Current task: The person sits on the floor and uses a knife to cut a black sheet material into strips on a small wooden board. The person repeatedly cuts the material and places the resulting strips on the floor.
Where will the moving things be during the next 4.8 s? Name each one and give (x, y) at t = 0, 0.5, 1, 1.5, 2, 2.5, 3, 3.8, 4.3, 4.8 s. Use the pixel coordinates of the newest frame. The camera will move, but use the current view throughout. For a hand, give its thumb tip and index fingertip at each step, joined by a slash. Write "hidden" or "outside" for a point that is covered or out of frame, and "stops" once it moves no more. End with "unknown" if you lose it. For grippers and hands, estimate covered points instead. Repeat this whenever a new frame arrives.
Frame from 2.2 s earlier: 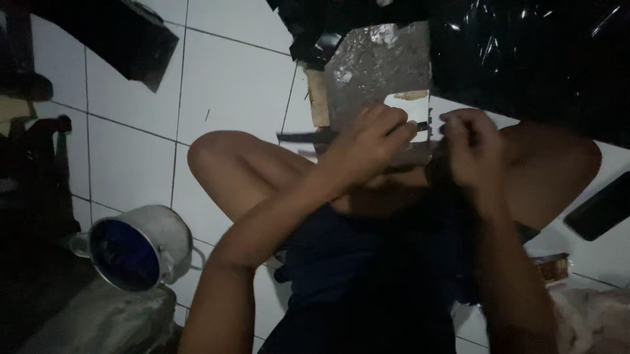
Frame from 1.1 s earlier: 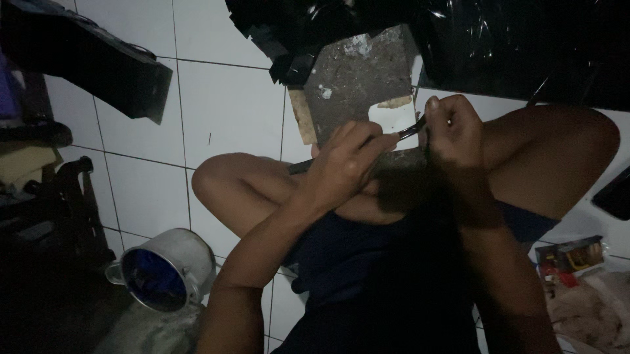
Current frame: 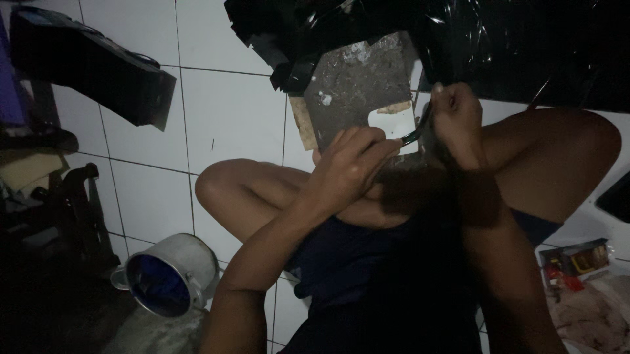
black plastic strip: (411, 137) (416, 136) (419, 133) (421, 126) (427, 113) (471, 91) hidden hidden hidden hidden
black plastic strip: hidden hidden hidden hidden hidden hidden hidden hidden (347, 136) (352, 151)
left hand: (393, 158)/(398, 144) (388, 159)/(403, 145) (393, 161)/(405, 146) (395, 160)/(408, 146) (407, 154)/(416, 137) (398, 156)/(413, 136) (405, 154)/(413, 135) (309, 7)/outside (336, 158)/(346, 135) (369, 159)/(370, 140)
right hand: (437, 88)/(439, 100) (438, 84)/(438, 95) (440, 82)/(441, 92) (445, 78)/(446, 88) (453, 79)/(458, 85) outside (520, 22)/(520, 18) (445, 142)/(443, 136) (446, 137)/(449, 125) (403, 145)/(400, 127)

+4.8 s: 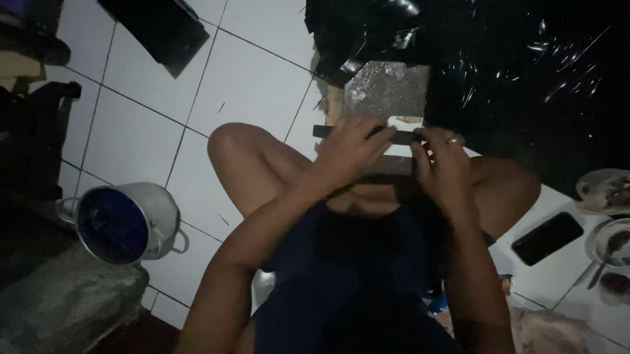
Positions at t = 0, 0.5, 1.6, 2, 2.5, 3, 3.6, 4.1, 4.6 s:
black plastic strip: (374, 135) (368, 137) (367, 137) (385, 139) (415, 143) (421, 146) (423, 146) (442, 136) (400, 145)
left hand: (386, 145)/(395, 129) (395, 149)/(402, 136) (400, 147)/(415, 137) (399, 146)/(412, 139) (402, 143)/(414, 139) (405, 145)/(416, 140) (404, 148)/(420, 141) (411, 148)/(418, 136) (386, 155)/(397, 128)
right hand: (416, 146)/(418, 131) (418, 142)/(418, 133) (424, 129)/(423, 134) (440, 127)/(431, 136) (443, 127)/(436, 135) (448, 128)/(440, 135) (447, 132)/(441, 140) (545, 165)/(541, 163) (390, 201)/(400, 188)

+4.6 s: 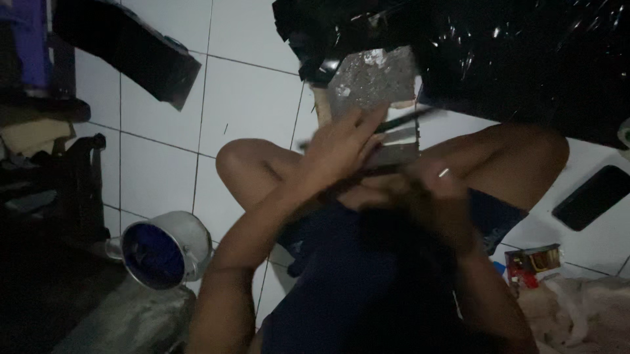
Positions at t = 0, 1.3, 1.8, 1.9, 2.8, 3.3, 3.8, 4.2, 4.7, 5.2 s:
black plastic strip: (396, 123) (345, 132) (348, 132) (349, 131) (375, 137) (402, 129) (408, 129) (411, 131) (415, 129) (418, 124)
left hand: (384, 136)/(389, 107) (389, 139)/(395, 129) (381, 138)/(394, 130) (384, 138)/(396, 127) (382, 138)/(396, 126) (385, 137)/(398, 127) (388, 136)/(398, 127) (389, 140)/(400, 128) (389, 139)/(400, 130) (391, 138)/(408, 128)
right hand: (399, 181)/(407, 165) (411, 135)/(407, 125) (427, 141)/(413, 123) (426, 126)/(421, 116) (426, 107)/(422, 118) (430, 102)/(428, 110) (433, 101)/(430, 110) (436, 102)/(434, 108) (435, 106)/(437, 111) (439, 105)/(434, 115)

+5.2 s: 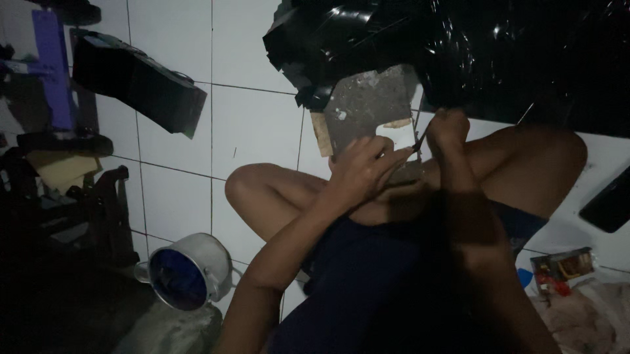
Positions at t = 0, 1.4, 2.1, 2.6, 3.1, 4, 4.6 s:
black plastic strip: hidden hidden hidden (393, 125) (393, 153) (386, 160) (379, 156)
left hand: (396, 162)/(411, 152) (416, 161)/(423, 149) (416, 159)/(423, 148) (400, 152)/(400, 130) (359, 176)/(371, 155) (414, 163)/(415, 147) (406, 160)/(418, 152)
right hand: (442, 111)/(439, 121) (467, 62)/(468, 50) (401, 74)/(379, 50) (398, 113)/(389, 97) (423, 164)/(420, 151) (432, 153)/(426, 142) (447, 163)/(425, 146)

